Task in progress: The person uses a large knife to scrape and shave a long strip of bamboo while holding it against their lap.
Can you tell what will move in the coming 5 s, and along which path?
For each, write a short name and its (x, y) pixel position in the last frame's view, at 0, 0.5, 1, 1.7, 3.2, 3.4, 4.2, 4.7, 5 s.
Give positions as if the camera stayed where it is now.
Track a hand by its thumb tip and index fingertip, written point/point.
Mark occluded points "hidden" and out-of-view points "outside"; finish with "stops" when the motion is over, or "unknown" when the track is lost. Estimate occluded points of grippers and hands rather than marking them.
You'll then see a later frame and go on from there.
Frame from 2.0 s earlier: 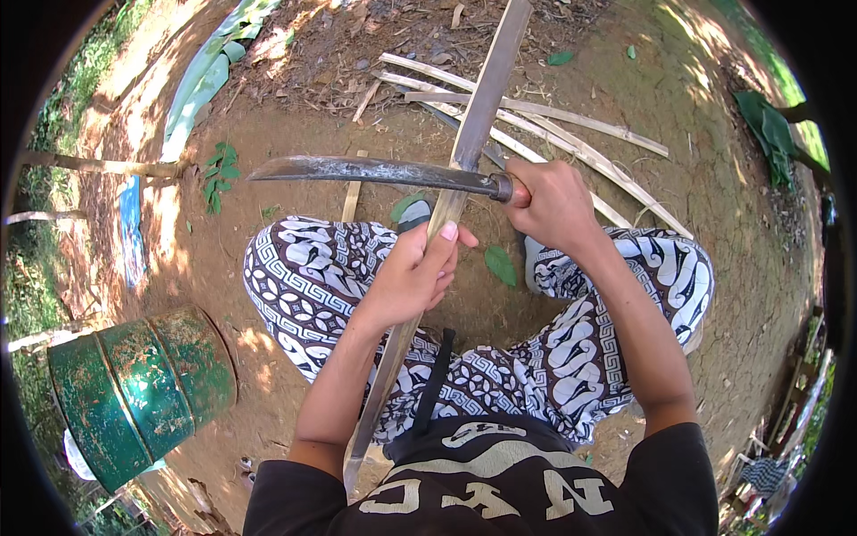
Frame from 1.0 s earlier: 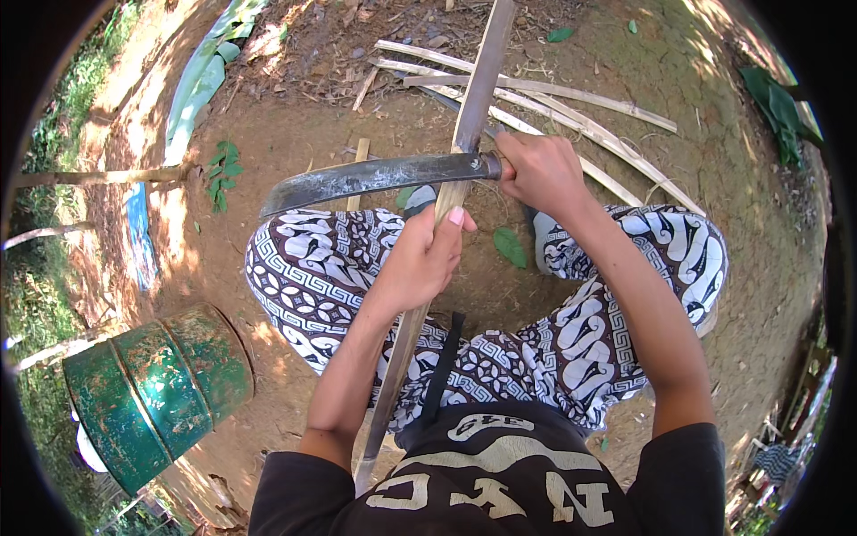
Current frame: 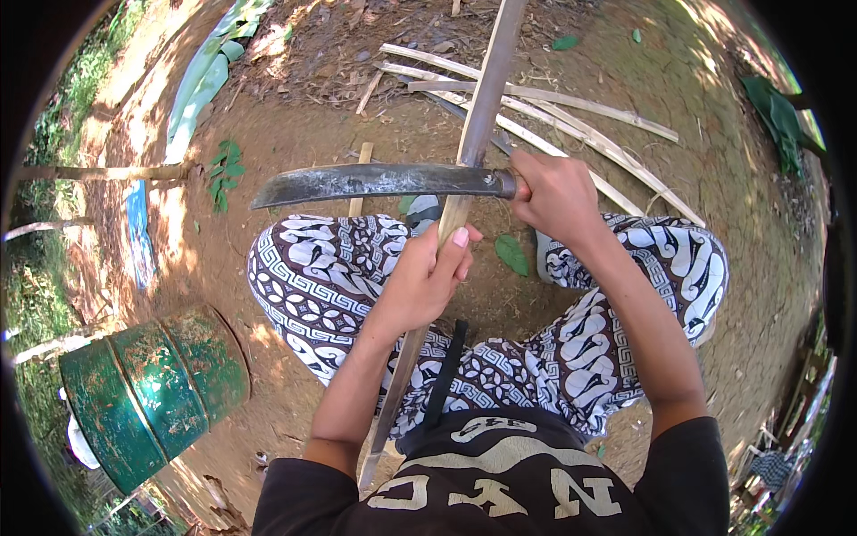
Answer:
large curved knife: (395, 180) (460, 86) (392, 188) (392, 180) (486, 60) (430, 106) (391, 174) (392, 181) (395, 185)
left hand: (463, 231)/(475, 239) (458, 229)/(474, 241) (455, 219)/(473, 232) (467, 228)/(477, 228) (468, 243)/(478, 248) (456, 223)/(474, 230) (452, 217)/(471, 236) (464, 227)/(469, 245) (465, 224)/(470, 243)
right hand: (521, 187)/(526, 176) (555, 131)/(560, 128) (520, 193)/(523, 180) (520, 182)/(527, 174) (562, 116)/(570, 118) (542, 145)/(543, 145) (522, 189)/(525, 180) (521, 194)/(524, 188) (520, 180)/(527, 171)

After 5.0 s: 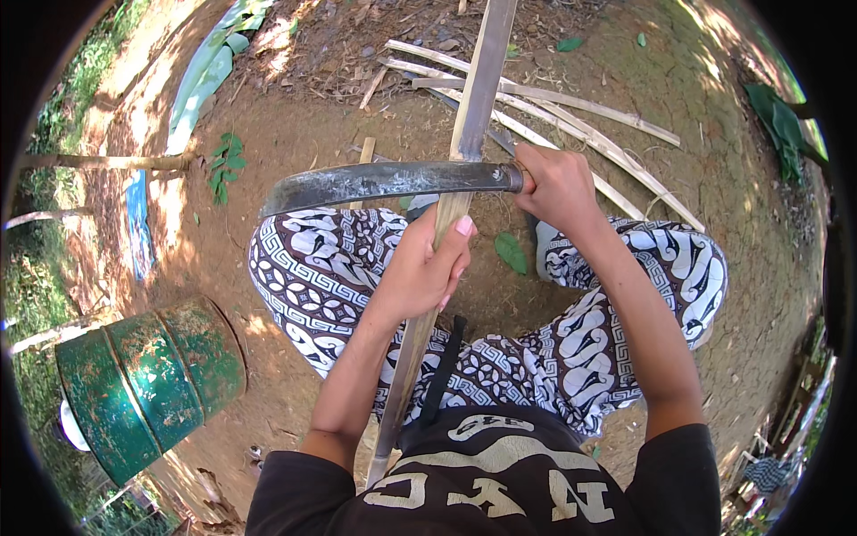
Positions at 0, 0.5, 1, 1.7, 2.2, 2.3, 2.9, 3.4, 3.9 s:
large curved knife: (399, 178) (606, 31) (394, 156) (395, 186) (539, 20) (606, 21) (380, 168) (396, 177) (559, 49)
long bamboo strip: (449, 224) (436, 233) (435, 221) (441, 229) (419, 220) (410, 225) (428, 223) (434, 222) (414, 209)
left hand: (468, 218)/(472, 237) (449, 225)/(460, 244) (448, 210)/(466, 232) (466, 231)/(466, 240) (448, 211)/(450, 225) (436, 217)/(445, 231) (444, 222)/(461, 238) (459, 220)/(466, 227) (432, 203)/(451, 216)
right hand: (523, 177)/(530, 168) (604, 87)/(609, 97) (525, 180)/(529, 173) (518, 192)/(530, 183) (574, 90)/(584, 98) (595, 74)/(603, 84) (504, 193)/(517, 184) (513, 166)/(519, 156) (567, 106)/(575, 111)

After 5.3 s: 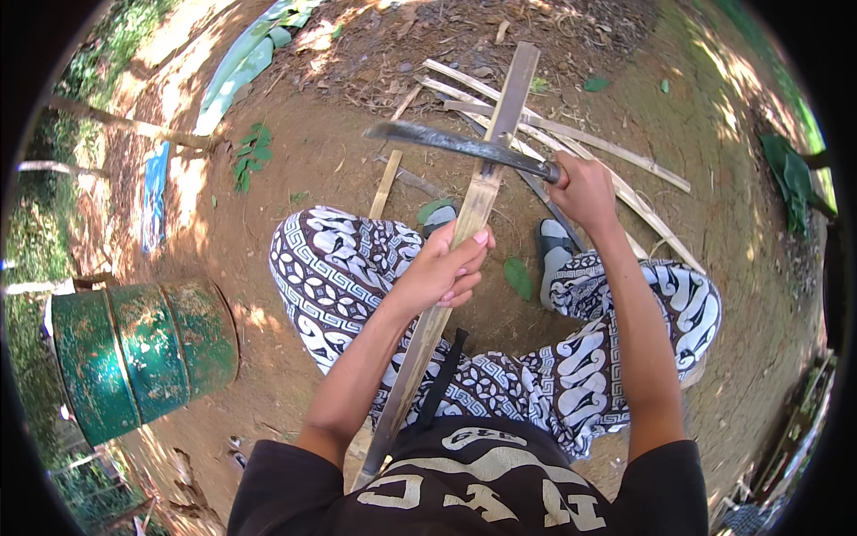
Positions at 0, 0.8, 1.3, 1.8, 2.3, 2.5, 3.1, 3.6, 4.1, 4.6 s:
large curved knife: (469, 146) (607, 105) (519, 179) (499, 195) (618, 124) (487, 158) (494, 162) (500, 156) (535, 128) (502, 182)
long bamboo strip: (463, 241) (521, 251) (537, 254) (530, 256) (509, 235) (502, 233) (509, 234) (509, 238) (515, 249) (504, 257)
left hand: (482, 231)/(492, 245) (539, 245)/(543, 265) (562, 240)/(571, 257) (552, 247)/(558, 259) (527, 230)/(541, 242) (524, 218)/(538, 230) (528, 225)/(539, 237) (526, 232)/(540, 243) (530, 242)/(542, 252) (516, 256)/(530, 267)
right hand: (560, 177)/(564, 172) (646, 172)/(653, 180) (606, 228)/(615, 232) (591, 230)/(597, 230) (625, 186)/(630, 194) (584, 206)/(590, 207) (583, 201)/(589, 197) (592, 194)/(595, 194) (609, 189)/(611, 192) (602, 196)/(607, 198)

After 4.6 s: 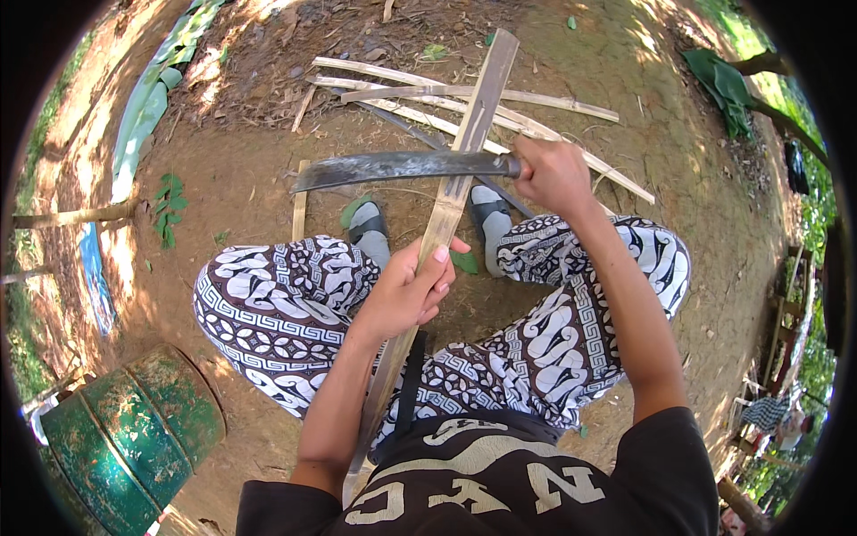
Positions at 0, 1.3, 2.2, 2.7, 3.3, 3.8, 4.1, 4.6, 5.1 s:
large curved knife: (415, 163) (412, 152) (406, 175) (424, 126) (416, 135) (401, 168) (412, 125) (420, 128) (408, 152)
long bamboo strip: (434, 248) (429, 231) (436, 232) (434, 229) (428, 228) (431, 223) (423, 224) (430, 232) (421, 223)
left hand: (446, 244)/(465, 250) (442, 223)/(469, 228) (449, 227)/(473, 234) (444, 220)/(470, 228) (440, 220)/(463, 228) (437, 225)/(462, 230) (437, 221)/(462, 227) (438, 234)/(462, 240) (433, 218)/(455, 224)
right hand: (530, 150)/(535, 152) (520, 178)/(524, 174) (522, 176)/(524, 171) (527, 157)/(531, 155) (522, 166)/(524, 164) (512, 157)/(516, 156) (514, 154)/(519, 151) (526, 140)/(528, 139) (511, 161)/(515, 154)

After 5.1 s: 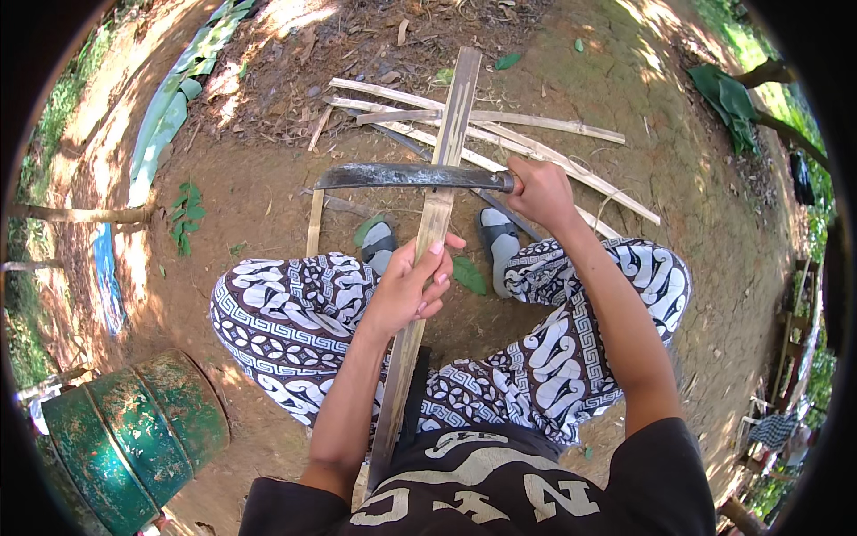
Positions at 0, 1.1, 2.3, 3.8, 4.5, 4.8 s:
large curved knife: (418, 176) (408, 189) (404, 189) (445, 87) (360, 245) (373, 221)
long bamboo strip: (428, 244) (428, 255) (416, 249) (406, 253) (413, 264) (420, 257)
left hand: (439, 239)/(461, 245) (427, 258)/(460, 260) (422, 240)/(453, 249) (402, 235)/(441, 236) (445, 269)/(441, 253) (449, 263)/(438, 242)
right hand: (515, 185)/(518, 178) (510, 195)/(512, 189) (507, 191)/(511, 185) (525, 176)/(534, 180) (474, 240)/(478, 230) (482, 216)/(488, 207)

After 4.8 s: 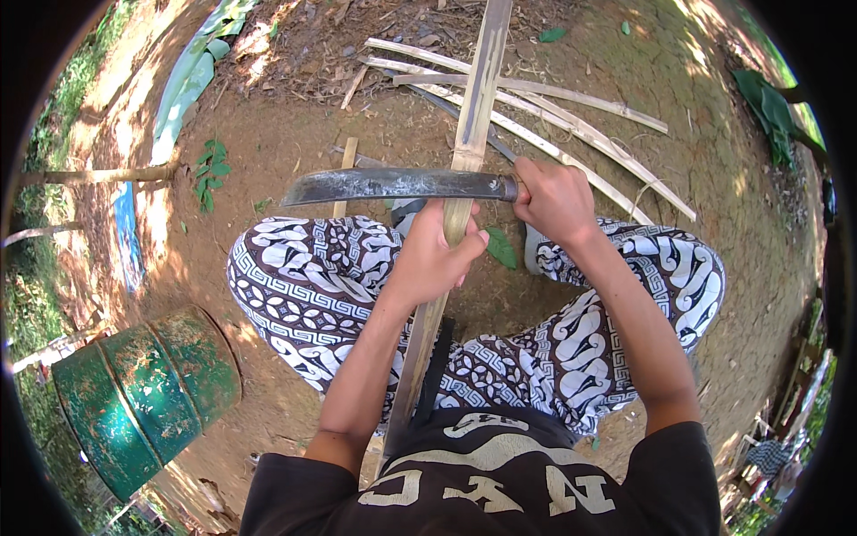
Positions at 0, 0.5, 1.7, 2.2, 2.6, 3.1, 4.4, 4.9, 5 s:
large curved knife: (406, 184) (390, 203) (411, 162) (396, 185) (394, 195) (415, 163) (421, 124) (393, 165) (399, 152)
long bamboo strip: (454, 225) (452, 228) (456, 218) (456, 221) (457, 222) (461, 219) (438, 202) (452, 211) (451, 211)
left hand: (485, 234)/(474, 211) (479, 226)/(481, 219) (478, 219)/(478, 206) (479, 221)/(481, 209) (477, 224)/(479, 229) (478, 220)/(478, 209) (451, 193)/(463, 184) (444, 191)/(471, 195) (443, 188)/(471, 195)
right hand: (522, 189)/(529, 180) (506, 206)/(513, 196) (521, 185)/(529, 177) (508, 205)/(517, 197) (507, 204)/(515, 195) (519, 183)/(529, 174) (541, 165)/(552, 159) (513, 191)/(522, 183) (521, 187)/(527, 178)

